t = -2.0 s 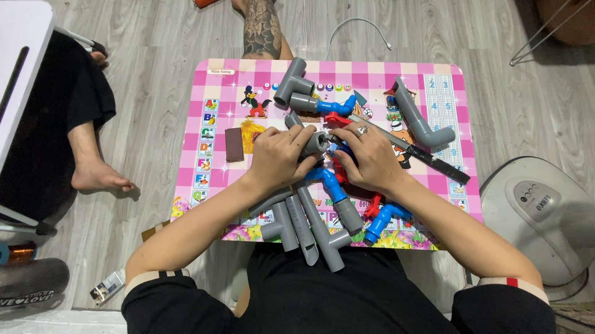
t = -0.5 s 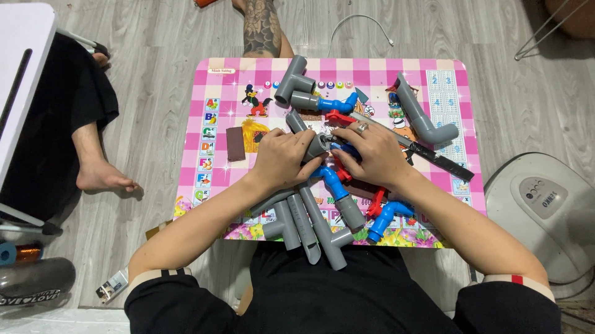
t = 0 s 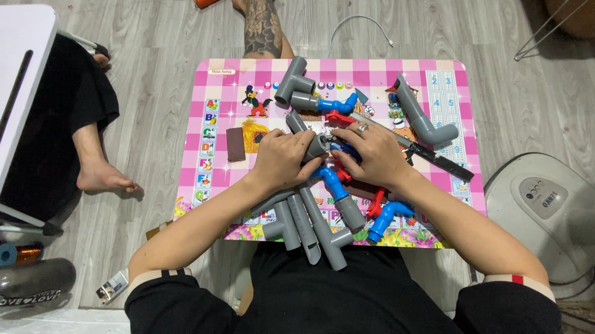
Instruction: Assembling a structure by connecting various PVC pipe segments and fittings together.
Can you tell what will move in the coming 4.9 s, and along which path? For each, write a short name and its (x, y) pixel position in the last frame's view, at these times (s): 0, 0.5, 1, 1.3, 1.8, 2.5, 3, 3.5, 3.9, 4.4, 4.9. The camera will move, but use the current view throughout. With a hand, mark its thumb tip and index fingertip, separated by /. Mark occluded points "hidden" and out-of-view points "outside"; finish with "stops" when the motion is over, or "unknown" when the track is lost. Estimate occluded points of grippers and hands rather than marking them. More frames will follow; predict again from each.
grey PVC pipe fitting: (313, 147) (313, 147) (308, 156) (304, 145) (306, 148) (310, 157) (314, 159) (317, 154) (313, 145) stops
small blue-handled cutting pliers: (344, 146) (343, 148) (341, 161) (342, 144) (340, 145) (346, 158) (349, 159) (350, 156) (349, 157) (352, 150) (347, 147)
left hand: (321, 158)/(313, 139) (323, 159)/(315, 140) (308, 161)/(306, 171) (314, 153)/(306, 139) (317, 160)/(315, 135) (317, 172)/(323, 142) (321, 171)/(326, 139) (324, 162)/(325, 137) (314, 141)/(327, 133) (315, 140)/(339, 139) (316, 146)/(325, 126)
right hand: (334, 151)/(336, 134) (339, 152)/(336, 139) (333, 164)/(331, 149) (336, 151)/(338, 134) (336, 149)/(331, 126) (338, 162)/(332, 147) (344, 159)/(333, 154) (349, 152)/(330, 152) (346, 148)/(329, 158) (344, 147)/(333, 141) (340, 149)/(337, 135)

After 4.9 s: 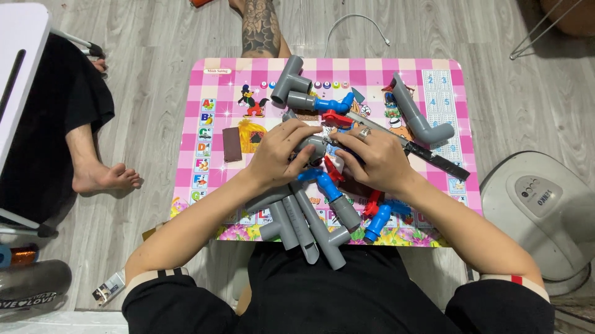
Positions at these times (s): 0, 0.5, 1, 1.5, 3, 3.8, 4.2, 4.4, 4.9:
grey PVC pipe fitting: (311, 147) (311, 138) (310, 133) (311, 151) (308, 143) (307, 143) (306, 144) (306, 148) (303, 157)
small blue-handled cutting pliers: (345, 148) (345, 146) (344, 143) (345, 147) (345, 153) (343, 154) (343, 155) (343, 158) (340, 166)
left hand: (314, 146)/(323, 126) (319, 146)/(323, 129) (315, 135)/(323, 133) (314, 153)/(317, 139) (322, 151)/(325, 128) (323, 150)/(327, 133) (321, 152)/(324, 136) (319, 159)/(322, 143) (320, 163)/(320, 154)
right hand: (338, 149)/(335, 135) (342, 147)/(330, 138) (341, 147)/(334, 136) (339, 150)/(336, 138) (339, 152)/(326, 143) (336, 153)/(327, 143) (338, 154)/(329, 146) (339, 158)/(329, 150) (332, 165)/(323, 159)

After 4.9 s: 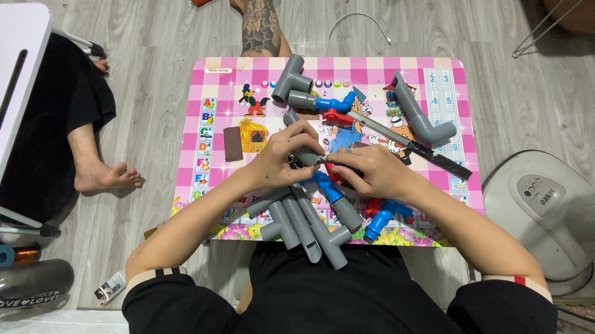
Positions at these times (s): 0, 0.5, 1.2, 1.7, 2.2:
grey PVC pipe fitting: (304, 156) (303, 159) (294, 134) (294, 131) (297, 128)
small blue-handled cutting pliers: (341, 165) (342, 171) (347, 145) stops
left hand: (321, 162)/(322, 154) (315, 173)/(322, 163) (321, 140)/(312, 118) (317, 134)/(311, 115) (307, 135)/(312, 105)
right hand: (333, 165)/(325, 158) (337, 173)/(330, 166) (339, 146)/(340, 130) (339, 144)/(331, 125) (340, 146)/(341, 112)

